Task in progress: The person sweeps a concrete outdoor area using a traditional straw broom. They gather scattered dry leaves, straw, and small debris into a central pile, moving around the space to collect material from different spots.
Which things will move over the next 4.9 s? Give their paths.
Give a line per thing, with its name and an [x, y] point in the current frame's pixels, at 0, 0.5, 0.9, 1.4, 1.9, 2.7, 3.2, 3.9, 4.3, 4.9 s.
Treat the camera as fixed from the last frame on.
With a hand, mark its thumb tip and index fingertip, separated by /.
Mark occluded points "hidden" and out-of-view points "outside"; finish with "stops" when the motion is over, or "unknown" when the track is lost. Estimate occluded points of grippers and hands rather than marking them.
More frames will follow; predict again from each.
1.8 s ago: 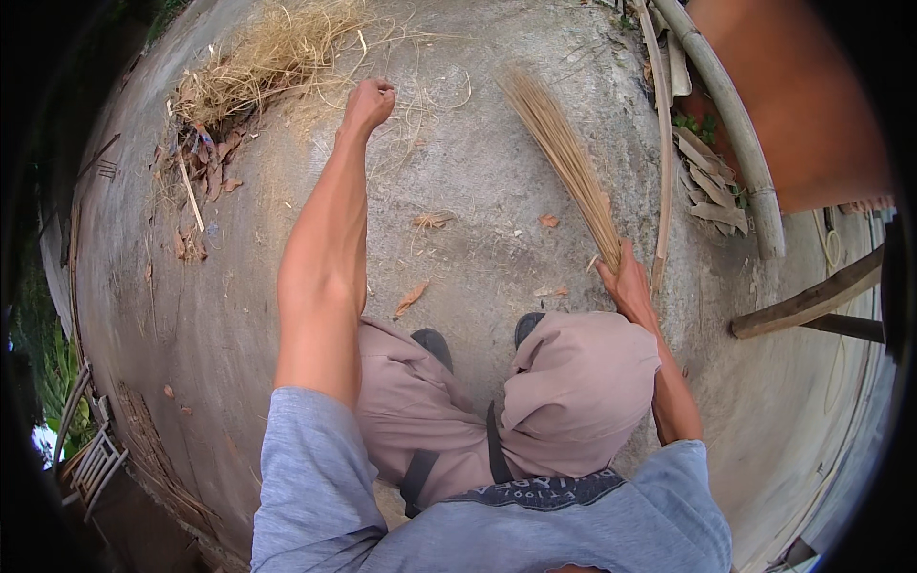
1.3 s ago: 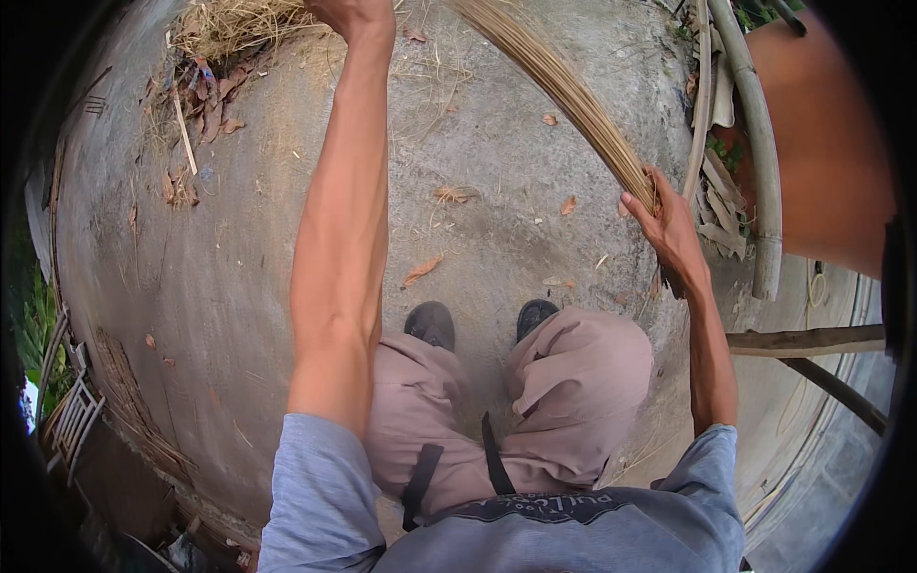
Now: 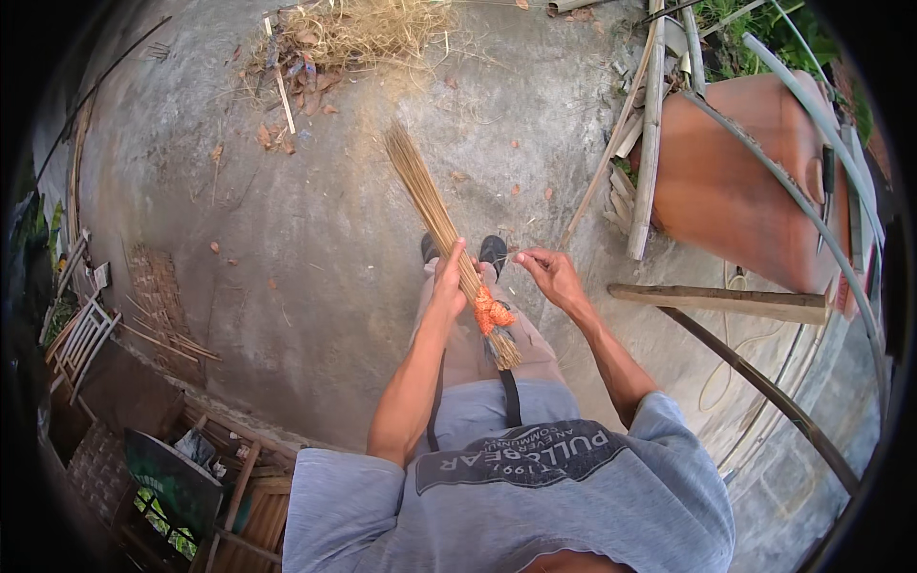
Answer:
straw hand broom with orange binding: [451, 251] [476, 254] [507, 275] [474, 262] [495, 200] [487, 142] [488, 249] [480, 184] [533, 214] [548, 127]
left hand: [463, 240]/[466, 248] [488, 242]/[493, 250] [517, 268]/[523, 278] [478, 265]/[483, 268] [462, 329]/[433, 336] [452, 328]/[428, 333] [442, 329]/[420, 332] [440, 329]/[419, 332] [435, 316]/[415, 321] [452, 284]/[423, 296]
right hand: [518, 257]/[518, 259] [520, 213]/[524, 211] [579, 158]/[589, 158] [509, 307]/[508, 282] [524, 201]/[527, 197] [497, 166]/[507, 167] [485, 247]/[486, 256] [477, 201]/[479, 206] [516, 210]/[517, 216] [532, 137]/[534, 142]

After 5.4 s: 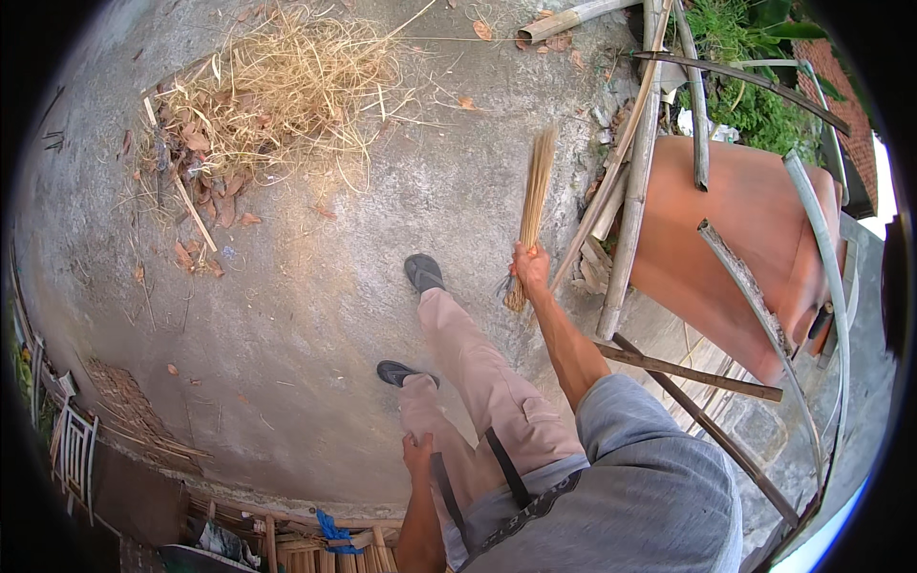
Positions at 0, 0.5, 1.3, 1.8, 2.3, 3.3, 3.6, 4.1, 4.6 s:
straw hand broom with orange binding: [532, 218] [574, 153] [362, 275] [247, 310] [317, 71] [341, 22] [341, 64] [380, 99] [329, 311]
pile of dry straw and leaves: [272, 100] [272, 100] [272, 100] [272, 100] [266, 55] [228, 32] [121, 87] stops
flat pale bamboo strip: [181, 186] [181, 186] [181, 186] [181, 186] [224, 108] [242, 68] stops
left hand: [431, 433]/[410, 434] [426, 435]/[408, 435] [422, 388]/[383, 386] [395, 380]/[370, 383] [393, 367]/[372, 375] [398, 363]/[374, 369] [395, 357]/[372, 364] [396, 359]/[375, 364] [411, 362]/[393, 369]
right hand: [518, 242]/[519, 243] [554, 165]/[557, 170] [412, 318]/[409, 296] [266, 316]/[261, 299] [328, 86]/[340, 68] [344, 42]/[360, 28] [355, 82]/[374, 70] [405, 117]/[413, 108] [363, 307]/[359, 293]

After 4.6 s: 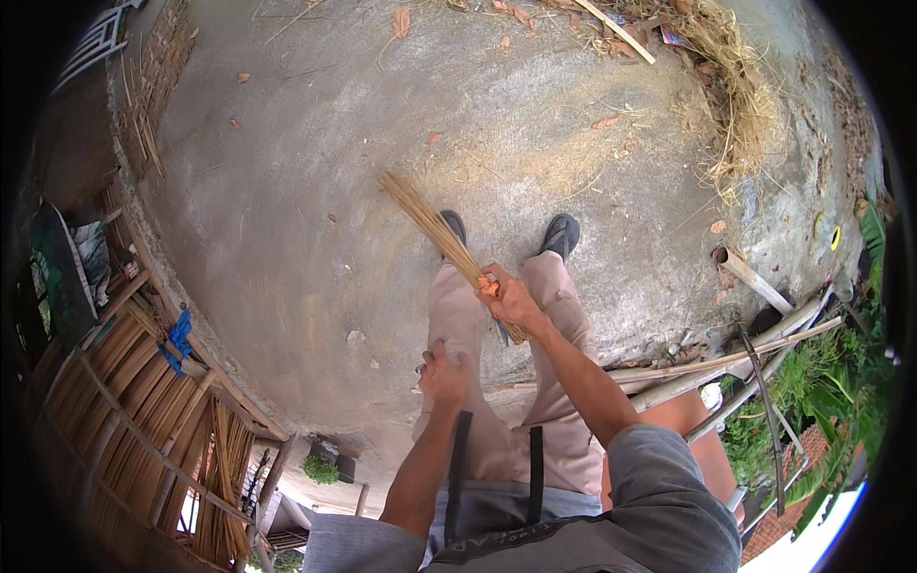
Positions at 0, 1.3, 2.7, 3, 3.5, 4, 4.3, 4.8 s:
straw hand broom with orange binding: [456, 255] [584, 252] [619, 103] [468, 170] [442, 118] [326, 236] [339, 225] [287, 232]
pile of dry straw and leaves: [724, 79] [724, 79] [695, 45] [659, 21] stops
left hand: [463, 357]/[440, 343] [455, 370]/[433, 356] [473, 373]/[456, 372] [470, 369]/[456, 372] [460, 368]/[448, 365] [450, 366]/[441, 366] [451, 360]/[445, 361] [419, 342]/[418, 350]
right hand: [488, 290]/[493, 274] [621, 290]/[622, 291] [597, 128]/[600, 141] [487, 217]/[494, 218] [453, 148]/[459, 153] [351, 249]/[357, 245] [367, 258]/[373, 251] [312, 271]/[321, 263]

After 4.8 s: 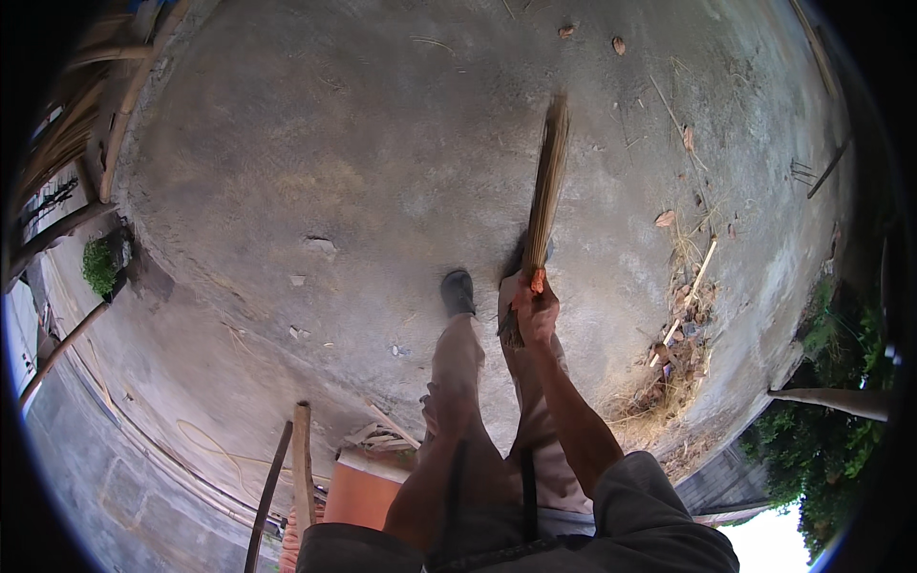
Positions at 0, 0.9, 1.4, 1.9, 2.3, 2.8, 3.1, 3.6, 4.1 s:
straw hand broom with orange binding: [542, 222] [708, 266] [662, 86] [601, 85] [634, 181] [661, 240] [683, 329] [671, 343] [681, 417]
pile of dry straw and leaves: [676, 358] [704, 336] [707, 335] [707, 335] [707, 335] [707, 335] [714, 357] [697, 388] [708, 400]
left hand: [466, 386]/[445, 380] [494, 312]/[462, 301] [493, 228]/[461, 206] [474, 212]/[445, 193] [489, 214]/[460, 192] [493, 228]/[472, 200] [495, 241]/[482, 211] [520, 272]/[515, 238] [611, 328]/[616, 289]
right hand: [518, 279]/[517, 276] [704, 257]/[695, 259] [661, 107]/[657, 113] [593, 123]/[594, 126] [618, 210]/[616, 212] [651, 274]/[650, 272] [665, 332]/[659, 334] [658, 357]/[656, 357] [671, 418]/[663, 417]

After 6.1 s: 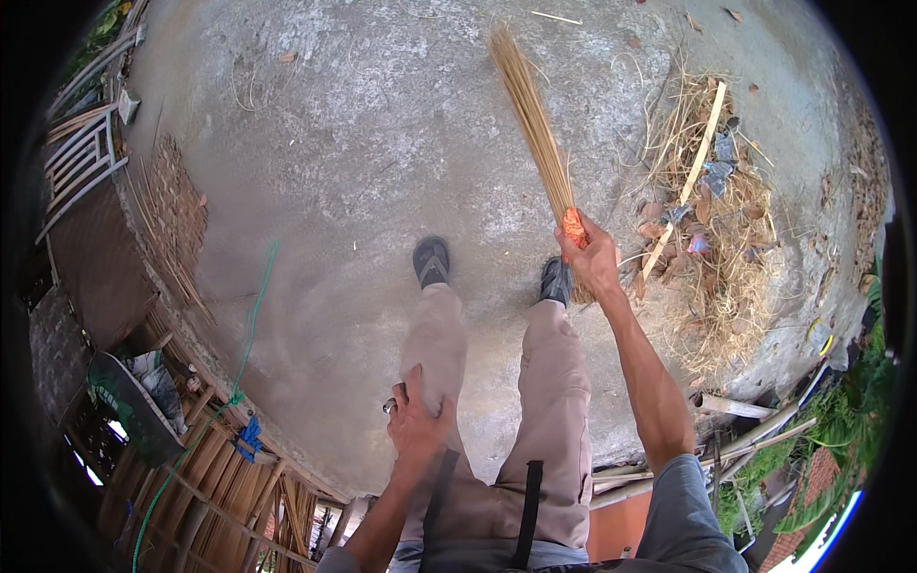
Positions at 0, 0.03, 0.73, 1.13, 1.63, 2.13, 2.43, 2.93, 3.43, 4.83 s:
straw hand broom with orange binding: [549, 165] [528, 170] [452, 47] outside [570, 35] [531, 140] [676, 240] [667, 299] [729, 347] [671, 425]
pile of dry straw and leaves: [721, 236] [721, 236] [721, 236] [721, 236] [721, 236] [721, 236] [724, 254] [735, 259] [783, 302] [783, 302]
flat pale bamboo strip: [693, 175] [693, 175] [693, 175] [693, 175] [693, 175] [693, 175] [698, 168] [802, 252] stops
left hand: [447, 401]/[414, 370] [444, 400]/[410, 369] [366, 339]/[350, 316] [354, 324]/[342, 302] [359, 321]/[344, 296] [384, 358]/[367, 324] [408, 365]/[394, 331] [446, 374]/[423, 343] [545, 390]/[529, 365] [857, 168]/[832, 154]
right hand: [558, 231]/[569, 212] [540, 236]/[551, 215] [451, 80]/[458, 86] [480, 23]/[491, 25] [562, 60]/[561, 69] [550, 202]/[564, 186] [655, 291]/[662, 286] [655, 350]/[660, 342] [705, 387]/[704, 386] [646, 439]/[625, 436]

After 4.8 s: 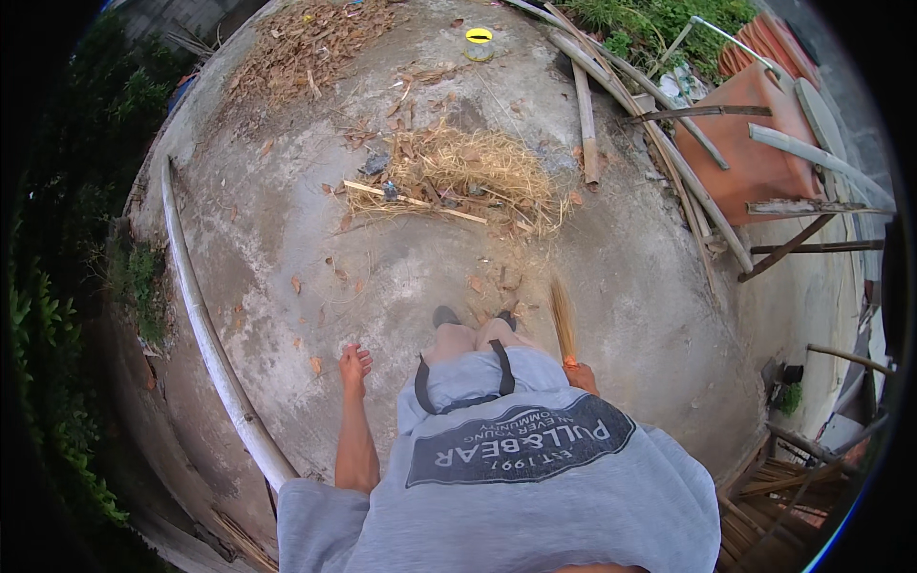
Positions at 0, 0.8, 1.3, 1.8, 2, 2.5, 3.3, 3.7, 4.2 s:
straw hand broom with orange binding: [565, 332] [517, 270] [424, 173] [457, 237] [415, 192] [472, 279] [452, 286] [480, 309] [515, 245]
pile of dry straw and leaves: [466, 172] [466, 172] [407, 106] [407, 112] [422, 106] [407, 115] stops
flat pale bamboo strip: [415, 202] [415, 202] [400, 160] [404, 164] [381, 158] stops
left hand: [351, 344]/[359, 345] [381, 303]/[355, 290] [376, 294]/[350, 284] [373, 305]/[349, 295] [379, 304]/[352, 288] [383, 306]/[358, 282] [383, 303]/[361, 275] [384, 301]/[360, 281] [380, 299]/[356, 287]
right hand: [563, 370]/[569, 373] [496, 274]/[496, 279] [419, 198]/[424, 194] [438, 247]/[441, 251] [411, 229]/[421, 221] [451, 288]/[450, 291] [432, 299]/[431, 301] [448, 306]/[456, 309] [486, 250]/[496, 253]

